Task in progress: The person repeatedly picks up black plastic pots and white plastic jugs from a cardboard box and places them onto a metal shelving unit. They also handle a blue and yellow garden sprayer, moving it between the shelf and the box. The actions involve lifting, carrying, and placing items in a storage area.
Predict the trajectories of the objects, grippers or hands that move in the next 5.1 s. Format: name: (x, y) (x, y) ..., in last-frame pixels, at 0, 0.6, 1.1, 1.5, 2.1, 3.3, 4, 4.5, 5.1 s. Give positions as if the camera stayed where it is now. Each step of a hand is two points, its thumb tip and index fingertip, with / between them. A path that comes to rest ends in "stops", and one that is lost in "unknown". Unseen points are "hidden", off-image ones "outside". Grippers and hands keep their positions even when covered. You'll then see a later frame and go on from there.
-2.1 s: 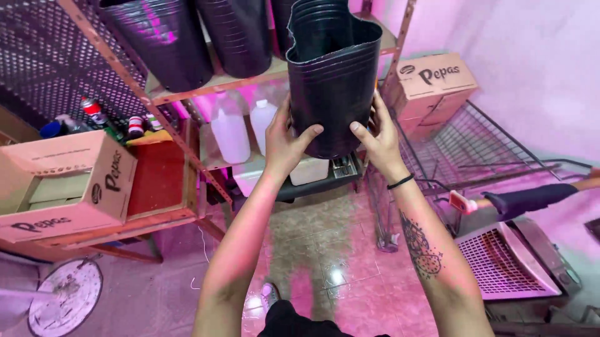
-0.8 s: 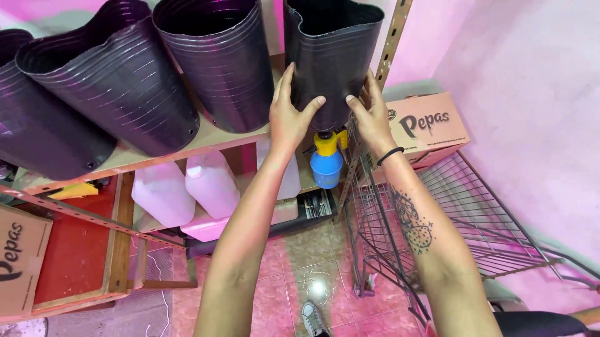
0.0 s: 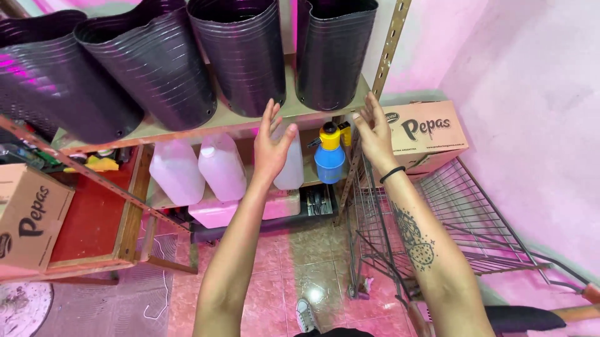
left hand: (294, 127)/(269, 100) (208, 327)/(194, 295) outside outside outside outside outside (59, 261)/(52, 234) (49, 130)/(32, 112)
right hand: (355, 115)/(370, 91) (344, 278)/(347, 244) outside outside outside outside outside/(192, 332) (180, 218)/(179, 194) (132, 119)/(146, 99)

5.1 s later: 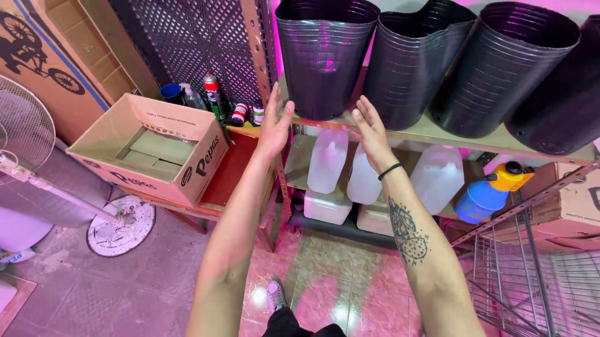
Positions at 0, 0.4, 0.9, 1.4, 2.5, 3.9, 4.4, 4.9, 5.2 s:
black plastic pot with wavy rim: (323, 56) (334, 63) (331, 70) (269, 141) (141, 116) (136, 130) stops
left hand: (292, 102)/(277, 82) (305, 71)/(287, 59) (284, 115)/(268, 86) (222, 188)/(215, 166) (101, 109)/(113, 111) (64, 134)/(64, 127) (173, 181)/(179, 171) (307, 177)/(308, 160) (347, 145)/(342, 124)
right hand: (355, 111)/(363, 95) (348, 85)/(365, 74) (348, 110)/(363, 89) (309, 169)/(309, 150) (170, 122)/(178, 126) (166, 128)/(172, 126) (283, 175)/(279, 163) (422, 207)/(411, 191) (459, 183)/(448, 168)

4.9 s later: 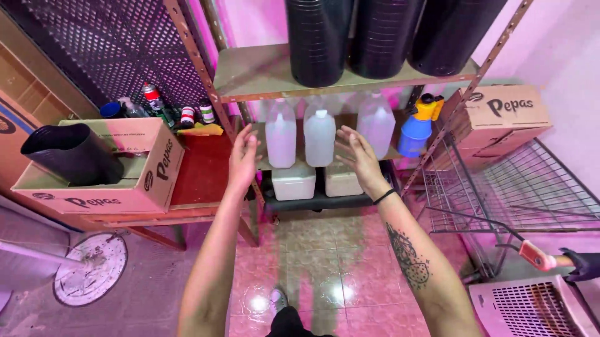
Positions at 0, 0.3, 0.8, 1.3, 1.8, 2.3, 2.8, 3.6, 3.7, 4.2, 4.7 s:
black plastic pot with crumpled rim: (320, 39) (320, 39) (320, 39) (318, 31) (311, 89) (231, 128) (127, 127) (140, 135) (141, 137) (134, 146) (136, 153)
left hand: (253, 137)/(250, 124) (279, 101)/(271, 86) (290, 53)/(276, 42) (293, 45)/(282, 34) (274, 110)/(266, 91) (187, 151)/(184, 133) (87, 149)/(89, 134) (95, 138)/(104, 128) (98, 136)/(107, 127) (92, 148)/(97, 130) (89, 150)/(90, 137)
right hand: (352, 134)/(343, 127) (374, 108)/(366, 101) (351, 50)/(355, 46) (343, 42)/(347, 38) (346, 103)/(346, 95) (261, 135)/(265, 126) (144, 127)/(157, 120) (148, 123)/(159, 124) (146, 121)/(157, 123) (150, 128)/(161, 128) (171, 146)/(177, 139)

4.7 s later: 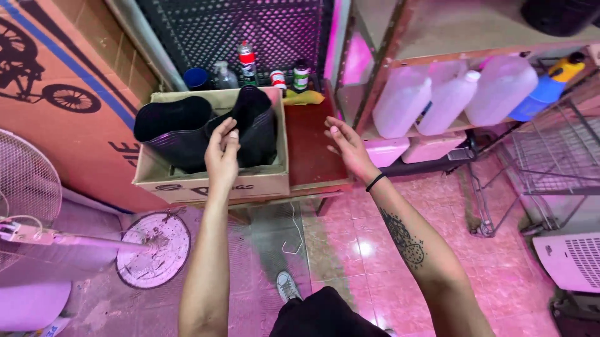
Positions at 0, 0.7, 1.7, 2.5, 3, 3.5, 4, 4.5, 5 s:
black plastic pot with round rim: (558, 15) (558, 15) (558, 15) outside outside (511, 131) (390, 179) (238, 178) (168, 144)
left hand: (234, 135)/(231, 119) (425, 193)/(421, 174) (568, 26)/(560, 3) outside (599, 41)/(572, 22) (494, 170)/(477, 145) (374, 226)/(354, 205) (209, 214)/(196, 193) (134, 169)/(131, 154)
right hand: (332, 127)/(327, 117) (572, 187)/(552, 168) outside outside outside (563, 161)/(554, 135) (435, 195)/(424, 168) (276, 190)/(277, 163) (204, 158)/(214, 136)

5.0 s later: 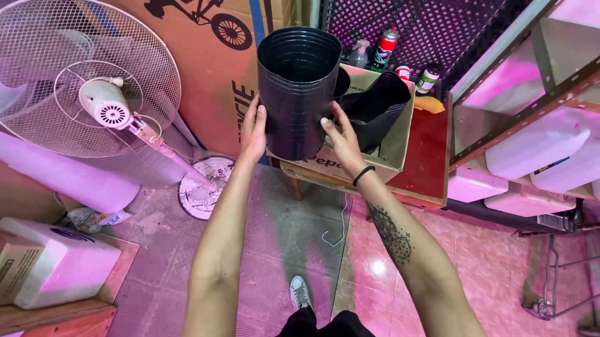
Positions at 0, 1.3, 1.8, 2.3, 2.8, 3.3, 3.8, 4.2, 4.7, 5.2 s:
left hand: (262, 105)/(259, 92) (332, 191)/(329, 165) (580, 282)/(569, 246) outside outside outside outside outside outside outside
right hand: (322, 119)/(333, 102) (445, 207)/(445, 186) outside outside outside outside outside outside outside outside

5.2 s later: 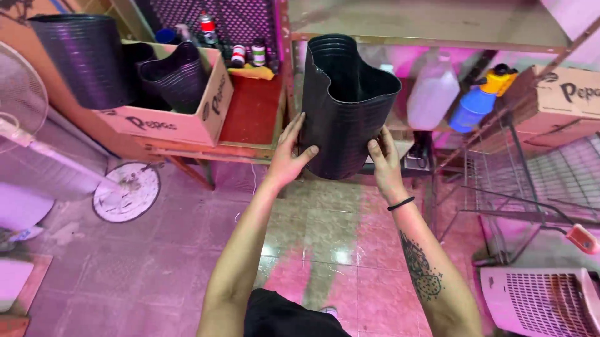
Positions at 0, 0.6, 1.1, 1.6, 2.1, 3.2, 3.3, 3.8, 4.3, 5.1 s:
black plastic pot with dented rim: (345, 108) (181, 90) (175, 76) (175, 73) (159, 77) stops
white translucent plastic jug: (334, 89) (334, 89) (334, 89) (334, 89) (334, 89) (334, 89) (334, 89) (334, 89) (344, 89) (323, 129)
left hand: (320, 147)/(305, 112) (147, 113)/(146, 96) (139, 88)/(143, 73) (145, 85)/(148, 71) (131, 126)/(133, 111) (297, 171)/(298, 159) (303, 161)/(303, 151) (324, 109)/(321, 103) (334, 82)/(328, 79) (309, 143)/(301, 129)
right hand: (372, 138)/(379, 117) (191, 112)/(206, 94) (179, 98)/(197, 83) (185, 92)/(203, 79) (220, 123)/(237, 107) (370, 169)/(371, 159) (371, 163)/(372, 154) (367, 109)/(368, 109) (359, 84)/(361, 87) (340, 142)/(345, 133)

